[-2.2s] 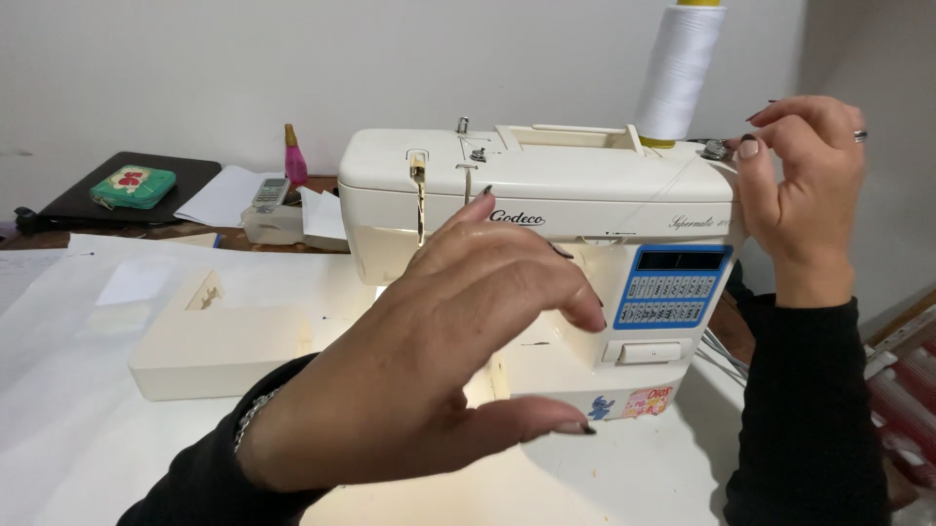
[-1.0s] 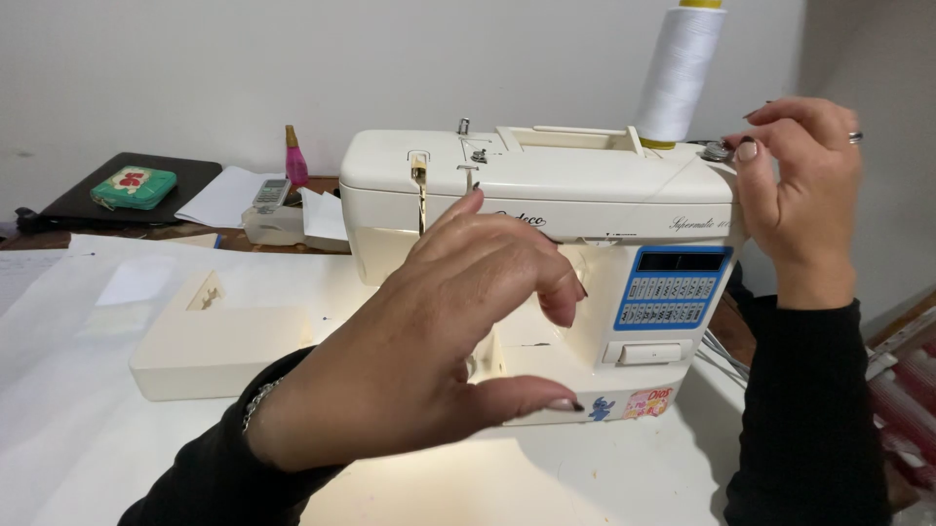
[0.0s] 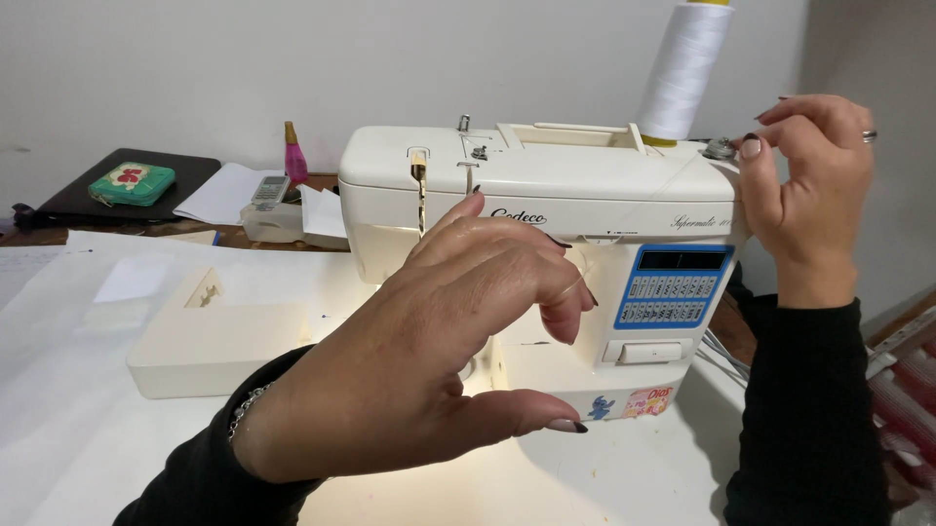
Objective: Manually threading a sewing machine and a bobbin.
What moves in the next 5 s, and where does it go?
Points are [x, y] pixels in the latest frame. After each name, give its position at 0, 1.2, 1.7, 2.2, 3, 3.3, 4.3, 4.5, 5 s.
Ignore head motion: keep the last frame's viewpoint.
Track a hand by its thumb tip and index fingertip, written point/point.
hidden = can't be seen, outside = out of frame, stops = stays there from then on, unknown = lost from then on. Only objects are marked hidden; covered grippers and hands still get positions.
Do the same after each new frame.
left hand: [573, 442]/[574, 322] [566, 447]/[573, 330] [572, 473]/[565, 367] [567, 443]/[567, 324] [569, 455]/[564, 342] [559, 418]/[551, 321] [566, 457]/[564, 348] [571, 465]/[554, 365] [570, 460]/[557, 350]
right hand: [756, 145]/[748, 155] [752, 150]/[729, 151] [755, 150]/[746, 159] [761, 156]/[733, 150] [759, 157]/[733, 154] [756, 153]/[740, 156] [750, 155]/[723, 151] [757, 146]/[746, 154] [756, 151]/[731, 146]

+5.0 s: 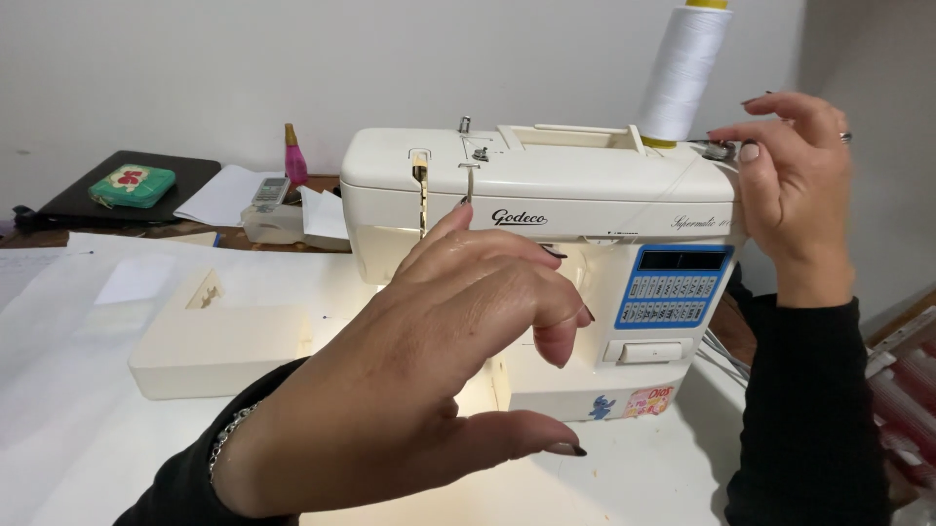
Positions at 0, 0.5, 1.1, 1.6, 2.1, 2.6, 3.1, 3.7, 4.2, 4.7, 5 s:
left hand: [571, 460]/[558, 349] [571, 466]/[558, 358] [563, 426]/[530, 327] [567, 429]/[537, 326] [563, 422]/[537, 318] [562, 446]/[566, 305] [565, 443]/[553, 320] [562, 437]/[558, 302] [560, 425]/[549, 301] [566, 436]/[551, 317] [562, 429]/[545, 312]

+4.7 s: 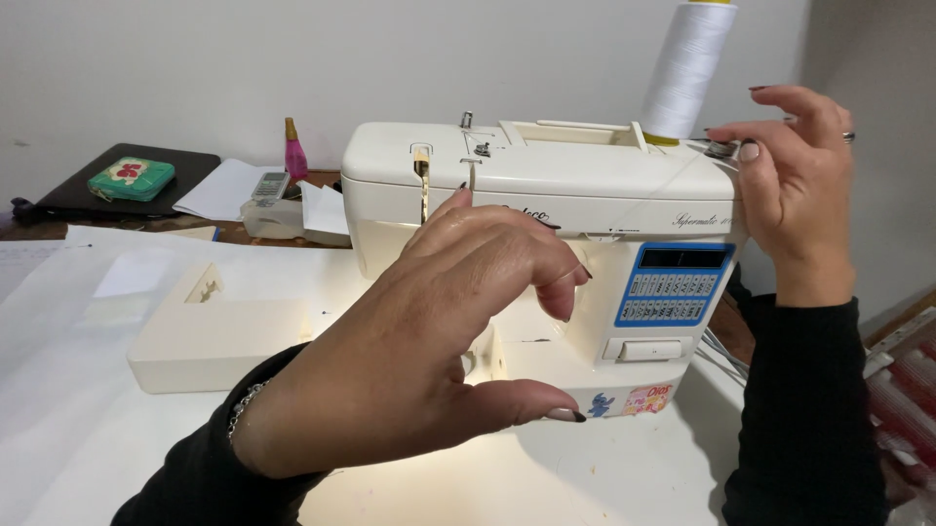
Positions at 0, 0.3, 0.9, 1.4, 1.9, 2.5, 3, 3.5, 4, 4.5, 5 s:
white thread strand: [642, 206] [638, 209] [636, 206] [637, 197] [637, 202] [636, 194] [636, 188] [638, 189] [644, 187] [636, 192] [636, 200]
left hand: [569, 428]/[555, 310] [566, 422]/[549, 305] [565, 421]/[554, 297] [561, 402]/[553, 276] [567, 428]/[565, 284] [569, 414]/[560, 276] [562, 395]/[559, 260] [573, 406]/[560, 270] [565, 395]/[555, 267] [559, 400]/[555, 270] [564, 424]/[564, 289]

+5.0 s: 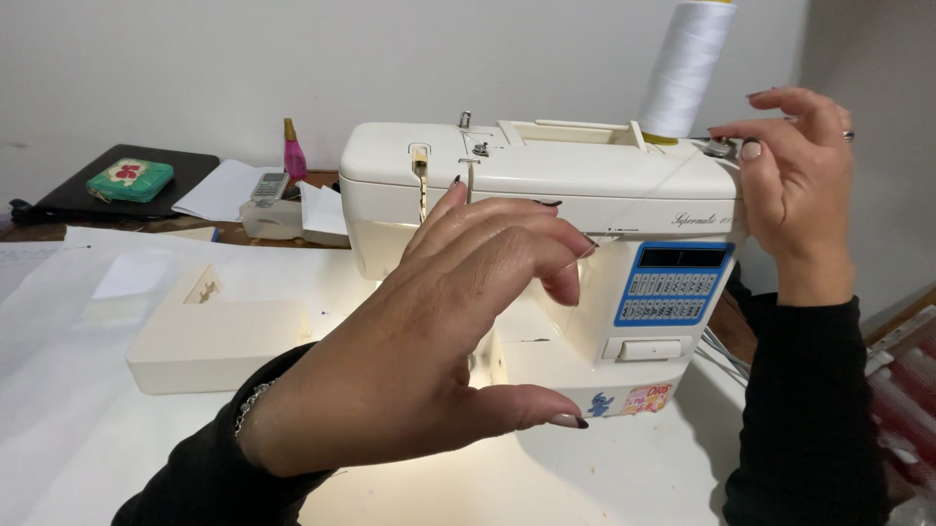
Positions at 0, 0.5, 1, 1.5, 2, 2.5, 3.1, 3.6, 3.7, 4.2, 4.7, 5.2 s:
left hand: [568, 421]/[570, 286] [569, 423]/[586, 261] [566, 427]/[565, 294] [566, 425]/[571, 281] [571, 428]/[586, 265] [566, 411]/[564, 265] [563, 409]/[567, 257] [564, 418]/[563, 278] [565, 420]/[565, 280] [557, 389]/[555, 260] [559, 409]/[575, 251] [565, 439]/[548, 328]

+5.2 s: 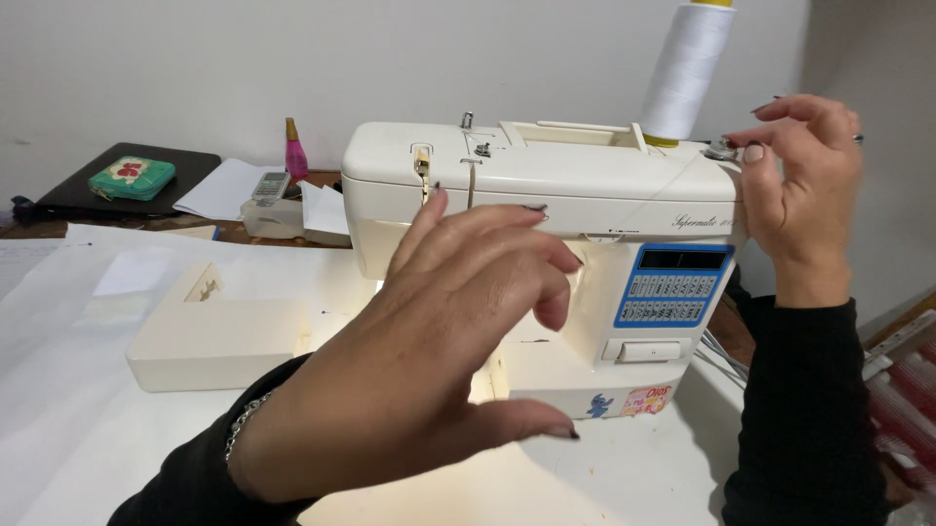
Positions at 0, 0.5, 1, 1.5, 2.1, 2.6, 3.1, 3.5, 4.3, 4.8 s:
white thread strand: [641, 207] [645, 208] [638, 203] [647, 199] [639, 200] [638, 193] [642, 199] [640, 180] [699, 175] [714, 193]
left hand: [563, 437]/[547, 327] [566, 440]/[552, 334] [563, 431]/[550, 317] [565, 433]/[555, 312] [559, 419]/[557, 283] [558, 407]/[557, 262] [572, 432]/[581, 262] [572, 389]/[555, 252] [691, 316]/[630, 234] [704, 378]/[643, 300]

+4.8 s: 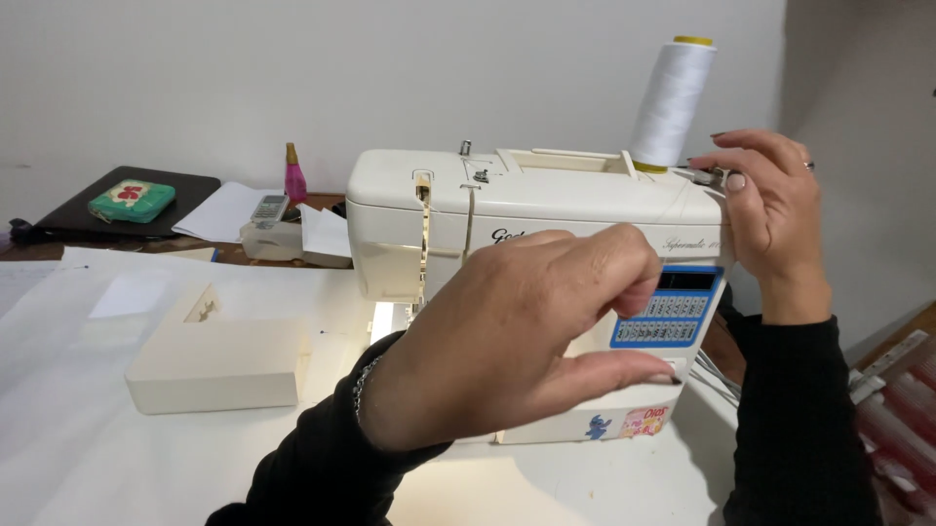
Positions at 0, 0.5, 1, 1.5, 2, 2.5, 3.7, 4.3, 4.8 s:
small metal bobbin: [703, 177] [705, 168] [701, 168] stops
white thread strand: [673, 212] [669, 196] [672, 204] [663, 200] [658, 198] [731, 269] [663, 198] [679, 222] [738, 274]
left hand: [671, 380]/[614, 309] [647, 347]/[620, 265] [639, 366]/[627, 287] [633, 354]/[615, 281] [627, 345]/[611, 273] [704, 483]/[725, 393] [654, 346]/[636, 281] [659, 383]/[649, 316] [718, 520]/[730, 415]
right hand: [735, 177]/[707, 167] [742, 169]/[717, 163] [737, 165]/[718, 170] [734, 166]/[717, 174] [739, 169]/[716, 174] [738, 156]/[714, 166] [738, 165]/[722, 170] stops

